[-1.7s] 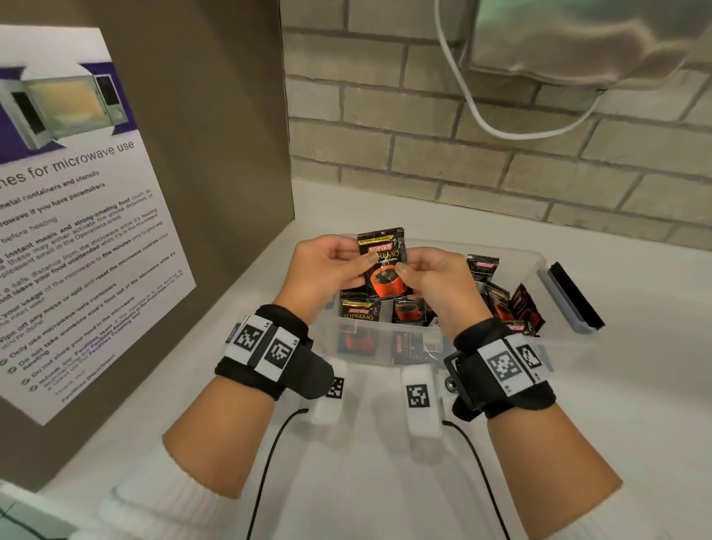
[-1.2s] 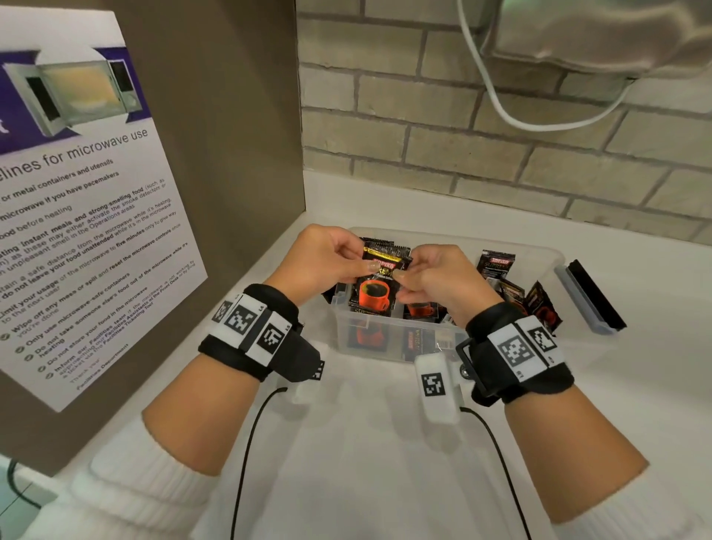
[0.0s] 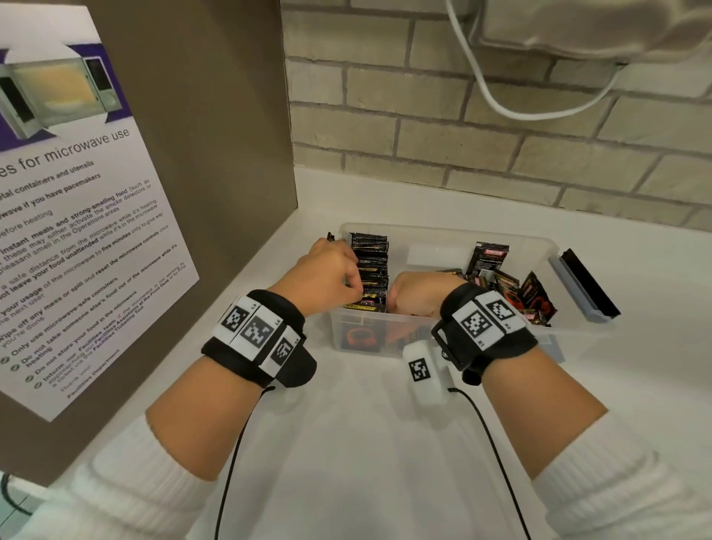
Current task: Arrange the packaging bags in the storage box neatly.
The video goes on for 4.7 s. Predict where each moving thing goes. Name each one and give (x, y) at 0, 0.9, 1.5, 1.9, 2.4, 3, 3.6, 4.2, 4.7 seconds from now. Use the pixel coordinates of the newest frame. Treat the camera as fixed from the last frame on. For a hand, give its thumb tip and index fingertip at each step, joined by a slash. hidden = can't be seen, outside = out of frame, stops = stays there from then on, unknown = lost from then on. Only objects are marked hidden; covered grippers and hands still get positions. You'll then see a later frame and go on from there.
bunch of black and red coffee sachets: hidden hidden hidden hidden (451, 287) (423, 297) (453, 239) (449, 236) (411, 262)
left hand: (358, 291)/(363, 292) (369, 305)/(366, 302) (367, 298)/(363, 296) (362, 299)/(380, 267) (342, 263)/(346, 251) (344, 267)/(350, 243) (342, 275)/(350, 254) (463, 217)/(470, 225) (415, 267)/(423, 250)
right hand: (394, 308)/(390, 312) (389, 321)/(385, 314) (386, 322)/(386, 315) (428, 300)/(420, 291) (481, 287)/(485, 255) (426, 308)/(432, 280) (456, 230)/(456, 218) (451, 228)/(445, 193) (445, 229)/(447, 205)

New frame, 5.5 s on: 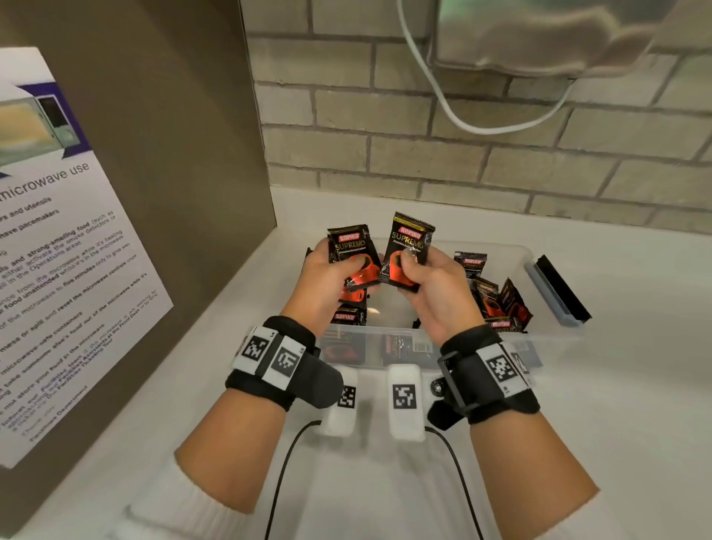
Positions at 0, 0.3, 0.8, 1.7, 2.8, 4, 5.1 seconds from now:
bunch of black and red coffee sachets: (378, 256) (377, 259) (352, 265) (363, 259) (394, 261) (382, 277) (381, 272)
left hand: (363, 259)/(361, 243) (379, 271)/(375, 246) (352, 225)/(381, 252) (378, 250)/(379, 240) (325, 268)/(315, 243) (321, 270)/(319, 254) (321, 269)/(322, 261)
right hand: (399, 257)/(393, 244) (382, 261)/(375, 249) (351, 260)/(388, 211) (353, 288)/(360, 229) (394, 238)/(397, 241) (378, 271)/(381, 269) (397, 269)/(384, 259)

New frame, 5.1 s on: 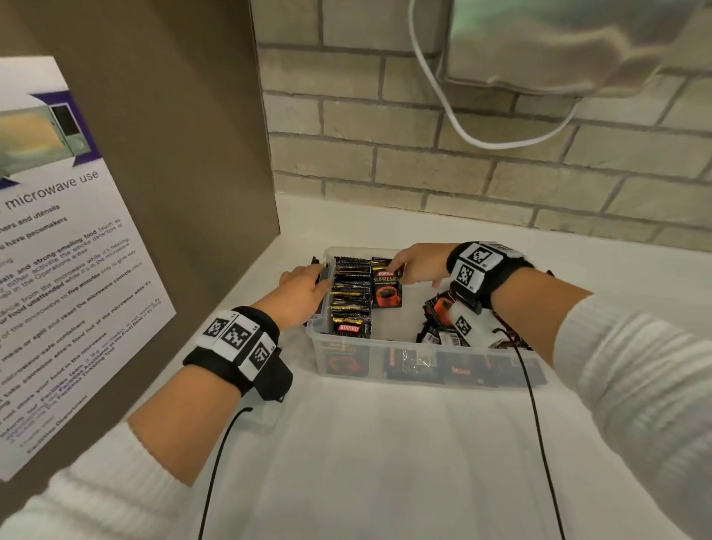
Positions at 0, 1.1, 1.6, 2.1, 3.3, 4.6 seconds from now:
bunch of black and red coffee sachets: hidden (450, 314) (442, 330) (471, 265) (430, 266) (390, 267)
left hand: (326, 279)/(326, 271) (332, 284)/(329, 273) (330, 286)/(329, 263) (334, 286)/(334, 272) (433, 281)/(438, 267) (372, 283)/(368, 258)
right hand: (402, 281)/(389, 270) (461, 339)/(455, 292) (462, 347)/(430, 317) (485, 252)/(479, 244) (440, 262)/(433, 252) (419, 287)/(446, 252)

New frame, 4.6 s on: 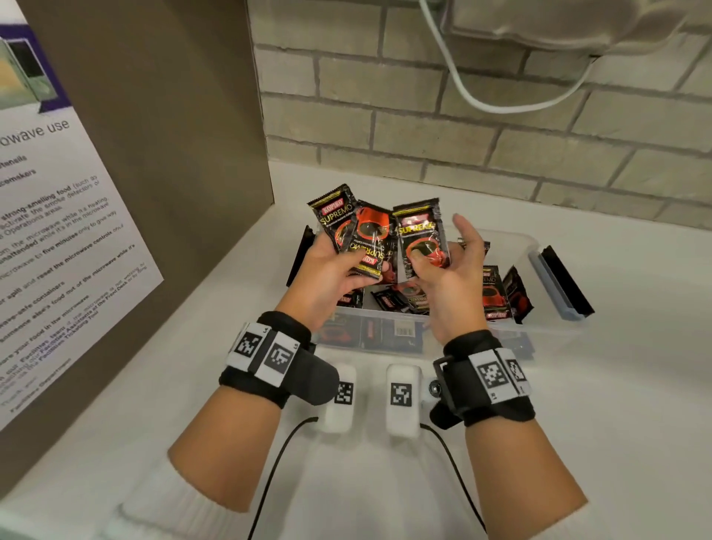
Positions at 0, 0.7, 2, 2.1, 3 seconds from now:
bunch of black and red coffee sachets: (384, 236) (378, 236) (376, 253) (376, 253) (382, 243)
left hand: (365, 253)/(361, 227) (358, 217)/(367, 222) (394, 221)/(414, 245) (399, 224)/(419, 248) (372, 243)/(375, 239)
right hand: (412, 257)/(442, 221) (408, 255)/(404, 251) (349, 297)/(373, 205) (347, 298)/(373, 196) (375, 292)/(363, 198)

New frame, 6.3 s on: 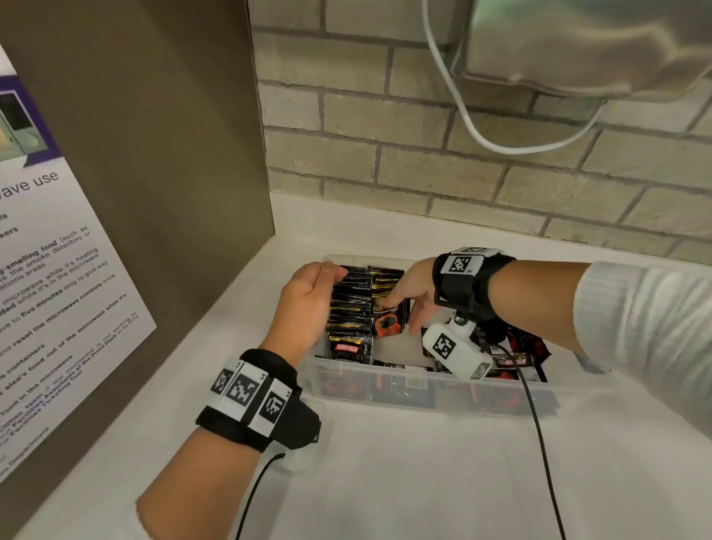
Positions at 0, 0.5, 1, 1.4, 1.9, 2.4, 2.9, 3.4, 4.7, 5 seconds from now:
black and red coffee sachet: (403, 384) (403, 384) (403, 384) (404, 385) (422, 316) (415, 298) (394, 311) (395, 312) (364, 287) (366, 287)
handful of black and red coffee sachets: hidden hidden hidden hidden (460, 349) (460, 349) (450, 347) (500, 285) (416, 300) (422, 300)
left hand: (326, 266)/(348, 271) (324, 264)/(347, 270) (324, 265)/(346, 270) (330, 273)/(346, 275) (347, 268)/(364, 272) (414, 287)/(407, 289) (395, 305)/(390, 282) (397, 303)/(396, 275) (396, 300)/(376, 267) (399, 312)/(376, 268)

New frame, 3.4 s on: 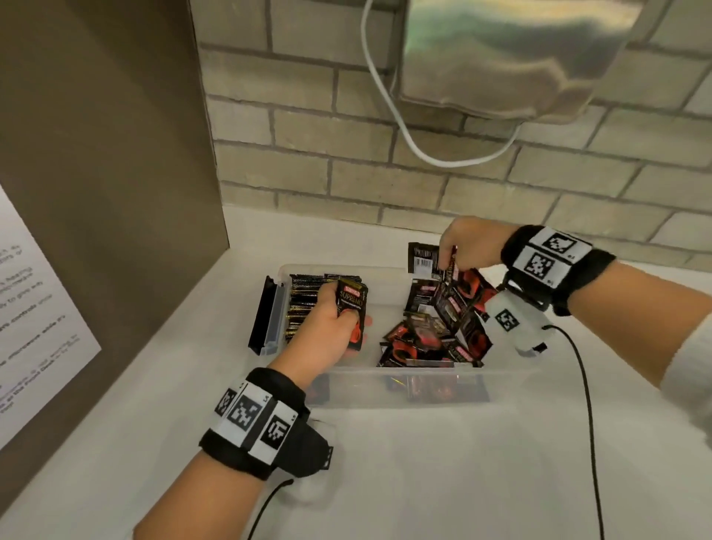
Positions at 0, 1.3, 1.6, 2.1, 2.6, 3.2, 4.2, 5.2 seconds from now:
black and red coffee sachet: (350, 314) (319, 291) (321, 291) (332, 294) (317, 284) (334, 298) hidden hidden
handful of black and red coffee sachets: (445, 284) (369, 301) (376, 301) (371, 314) (363, 297) (395, 296) (363, 305) (359, 317)
left hand: (353, 306)/(351, 280) (351, 303)/(332, 273) (355, 314)/(331, 274) (347, 315)/(341, 273) (351, 321)/(324, 267) (315, 274)/(350, 274) (357, 274)/(362, 286) (352, 279)/(351, 287)
right hand: (460, 256)/(442, 267) (415, 311)/(397, 289) (403, 308)/(423, 256) (376, 310)/(372, 299) (369, 307)/(359, 287) (396, 299)/(394, 282) (383, 310)/(381, 286) (377, 311)/(366, 294)

